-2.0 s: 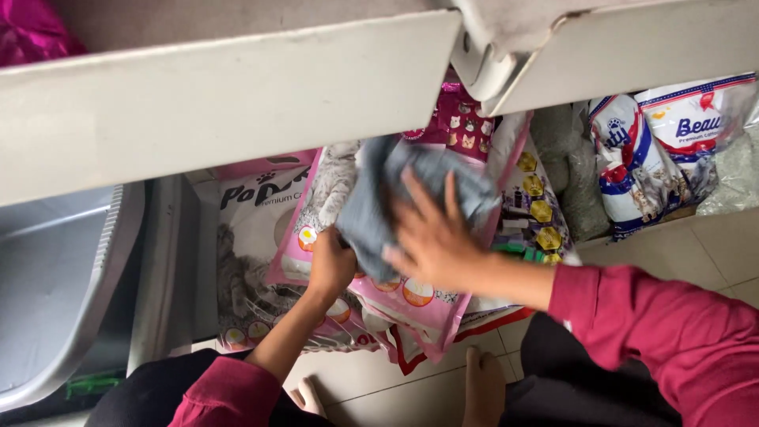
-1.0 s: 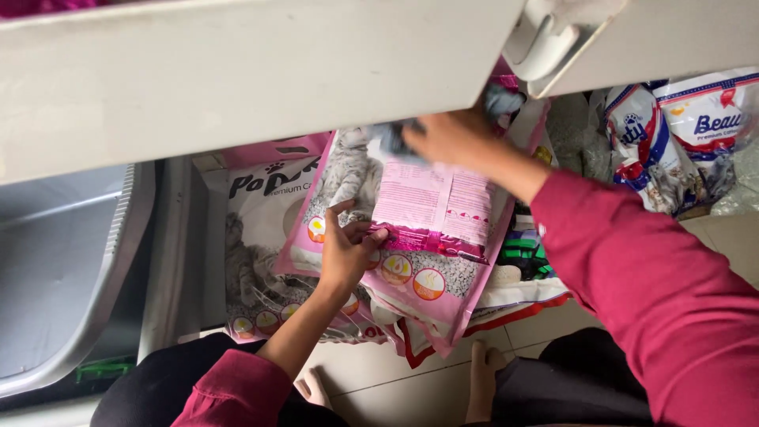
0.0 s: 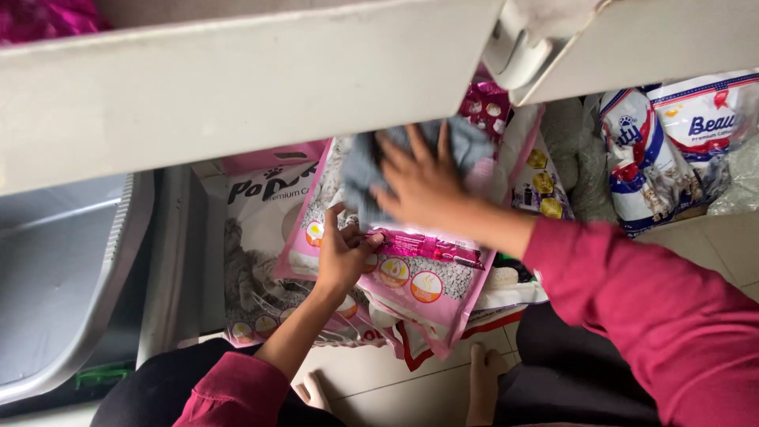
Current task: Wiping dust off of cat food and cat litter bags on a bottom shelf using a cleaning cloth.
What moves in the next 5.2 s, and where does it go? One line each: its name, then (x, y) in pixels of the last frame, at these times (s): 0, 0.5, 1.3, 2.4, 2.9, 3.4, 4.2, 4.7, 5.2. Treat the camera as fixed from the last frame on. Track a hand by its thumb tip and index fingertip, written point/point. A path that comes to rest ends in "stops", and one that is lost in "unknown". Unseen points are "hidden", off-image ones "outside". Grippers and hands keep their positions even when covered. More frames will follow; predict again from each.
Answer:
blue-grey cleaning cloth: (409, 164) (457, 120) (451, 131) (418, 198) (450, 142) (439, 191) (428, 187) (452, 146) (433, 150)
small pink Excel cat food bag: (445, 184) (435, 178) (431, 174) (452, 135) (437, 189) (450, 131) (447, 128) (436, 200) (439, 194)
left hand: (381, 237)/(352, 206) (383, 237)/(356, 204) (379, 237)/(355, 203) (371, 240)/(356, 201) (386, 236)/(360, 203) (381, 236)/(359, 199) (380, 238)/(353, 198) (379, 235)/(350, 200) (376, 240)/(343, 191)
right hand: (377, 194)/(388, 164) (460, 110)/(467, 92) (460, 151)/(466, 120) (391, 255)/(392, 212) (456, 104)/(450, 91) (393, 227)/(386, 164) (388, 223)/(365, 188) (379, 155)/(385, 117) (390, 144)/(392, 113)

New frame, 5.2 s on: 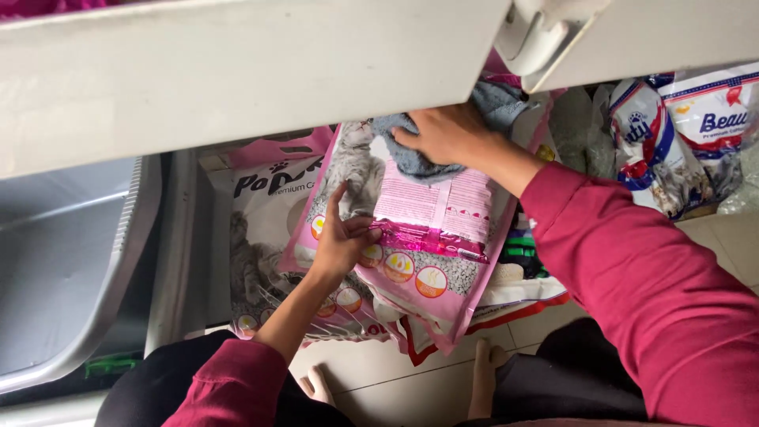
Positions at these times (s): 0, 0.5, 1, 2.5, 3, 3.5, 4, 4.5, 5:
blue-grey cleaning cloth: (433, 142) (462, 124) (437, 201) (447, 183) (446, 160) (431, 123) (425, 147) (421, 192) (455, 138)
small pink Excel cat food bag: (439, 187) (434, 187) (443, 144) (444, 126) (436, 184) (434, 171) (446, 190) (452, 134) (429, 187)
right hand: (391, 136)/(393, 105) (408, 153)/(398, 122) (403, 246)/(378, 203) (420, 234)/(394, 192) (396, 188)/(393, 138) (398, 113)/(385, 94) (378, 187)/(384, 159) (380, 242)/(370, 206) (414, 161)/(417, 108)

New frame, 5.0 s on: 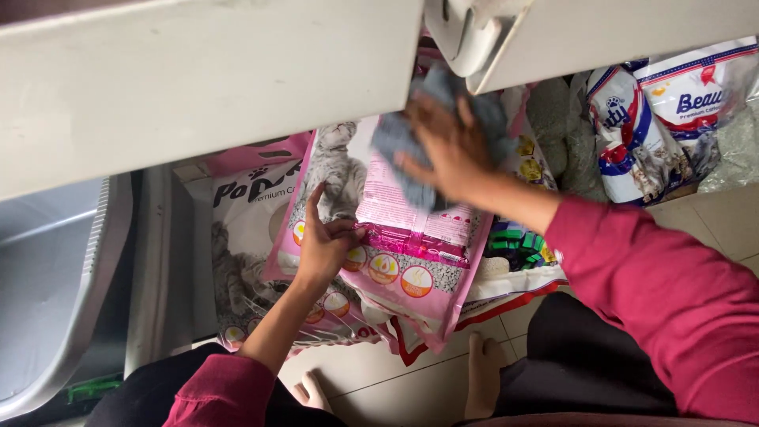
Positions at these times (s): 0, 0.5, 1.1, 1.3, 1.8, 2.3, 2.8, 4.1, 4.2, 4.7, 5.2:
blue-grey cleaning cloth: (436, 140) (468, 131) (457, 163) (438, 146) (421, 153) (387, 193) (402, 169) (466, 152) (454, 160) (439, 143) (455, 141)
small pink Excel cat food bag: (415, 190) (417, 165) (408, 159) (399, 168) (400, 177) (425, 122) (419, 185) (414, 163) (399, 161) (405, 181) (405, 187)
left hand: (359, 232)/(322, 189) (359, 233)/(321, 191) (359, 230)/(319, 188) (359, 230)/(321, 188) (359, 228)/(343, 193) (354, 233)/(335, 210) (359, 227)/(334, 215) (359, 228)/(339, 205) (359, 229)/(339, 204) (356, 227)/(353, 203) (375, 230)/(386, 224)
right hand: (396, 165)/(396, 111) (455, 116)/(456, 89) (445, 201)/(420, 155) (427, 164)/(419, 109) (373, 126)/(365, 101) (356, 232)/(352, 204) (356, 144)/(356, 119) (448, 111)/(458, 87) (426, 154)/(444, 127) (382, 138)/(388, 102) (449, 81)/(449, 69)

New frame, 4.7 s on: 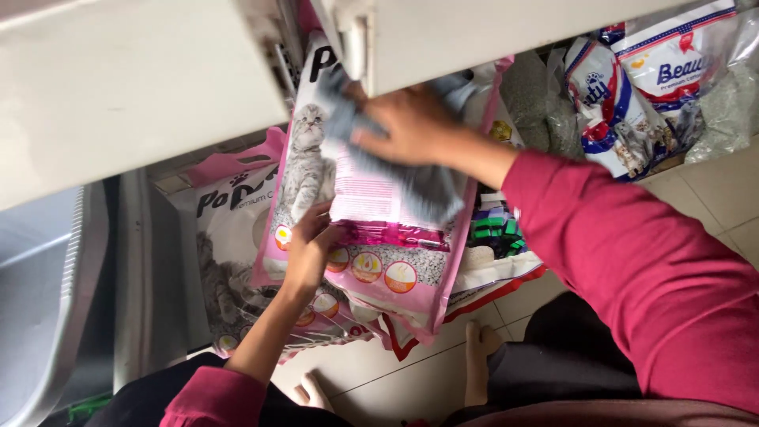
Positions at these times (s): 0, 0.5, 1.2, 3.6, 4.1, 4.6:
blue-grey cleaning cloth: (403, 142) (431, 136) (396, 106) stops
small pink Excel cat food bag: (385, 178) (384, 185) (318, 222) hidden hidden hidden
left hand: (339, 228)/(335, 204) (357, 230)/(369, 222) (323, 231)/(325, 202) outside outside outside
right hand: (358, 137)/(362, 99) (425, 73)/(425, 61) (402, 156)/(390, 130) unknown

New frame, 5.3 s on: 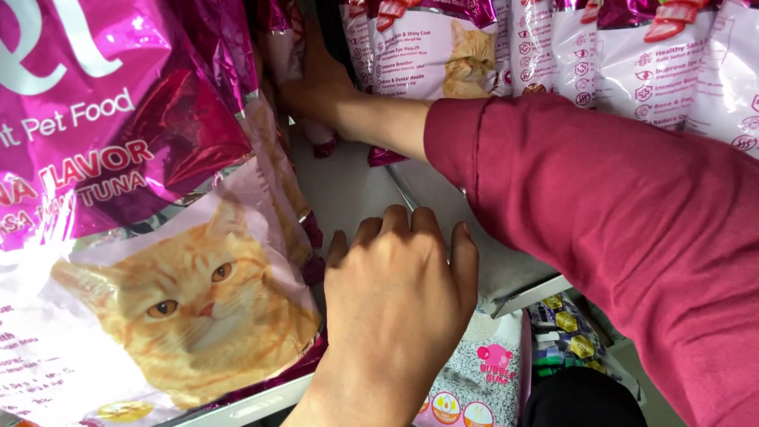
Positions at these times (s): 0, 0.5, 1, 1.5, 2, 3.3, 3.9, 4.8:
blue-grey cleaning cloth: (526, 338) (526, 338) (526, 338) (526, 338) (526, 338) (526, 338) (526, 338) (549, 353)
small pink Excel cat food bag: (288, 65) (278, 59) (320, 80) (320, 80) (320, 80) hidden hidden hidden
small pink Excel cat food bag: (433, 53) (433, 53) (433, 53) (468, 76) (484, 109) (530, 376) (488, 328) (478, 340)
left hand: (458, 227)/(421, 251) (461, 231)/(422, 250) (471, 243)/(432, 252) (472, 252)/(425, 253) (472, 246)/(400, 138) (509, 380)/(500, 369) (458, 362)/(436, 347) (462, 368)/(434, 346)
right hand: (275, 87)/(310, 9) (254, 70)/outside unknown

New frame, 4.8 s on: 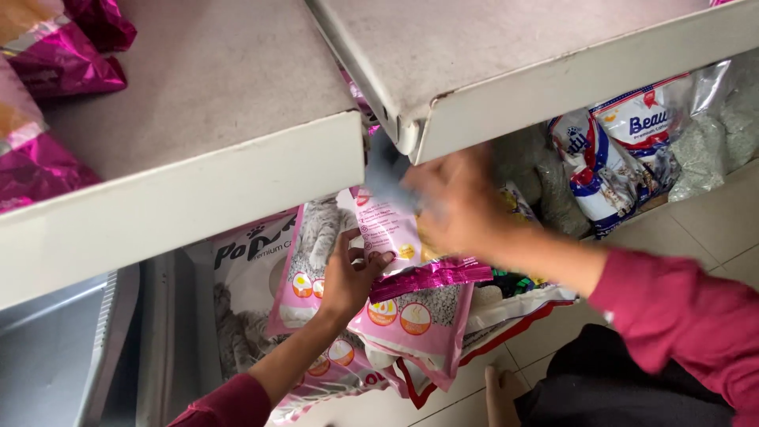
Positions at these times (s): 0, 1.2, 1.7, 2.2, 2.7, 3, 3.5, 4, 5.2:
blue-grey cleaning cloth: (394, 176) (382, 145) (415, 237) (446, 156) (404, 176) (410, 182) (424, 188) (379, 224) (403, 265)
small pink Excel cat food bag: (403, 225) (414, 211) (410, 195) (419, 217) (415, 223) (416, 227) (416, 215) (414, 193) (406, 198)
left hand: (387, 258)/(361, 236) (401, 283)/(370, 231) (399, 284)/(376, 236) (408, 285)/(376, 231) (405, 284)/(375, 237) (406, 286)/(376, 235) (407, 290)/(375, 235) (405, 285)/(381, 241) (356, 285)/(381, 280)
right hand: (430, 204)/(416, 172) (379, 169)/(386, 162) (396, 286)/(374, 258) (367, 168)/(372, 142) (376, 206)/(369, 177) (374, 201)/(372, 170) (379, 174)/(379, 150) (381, 238)/(364, 209) (421, 314)/(396, 290)

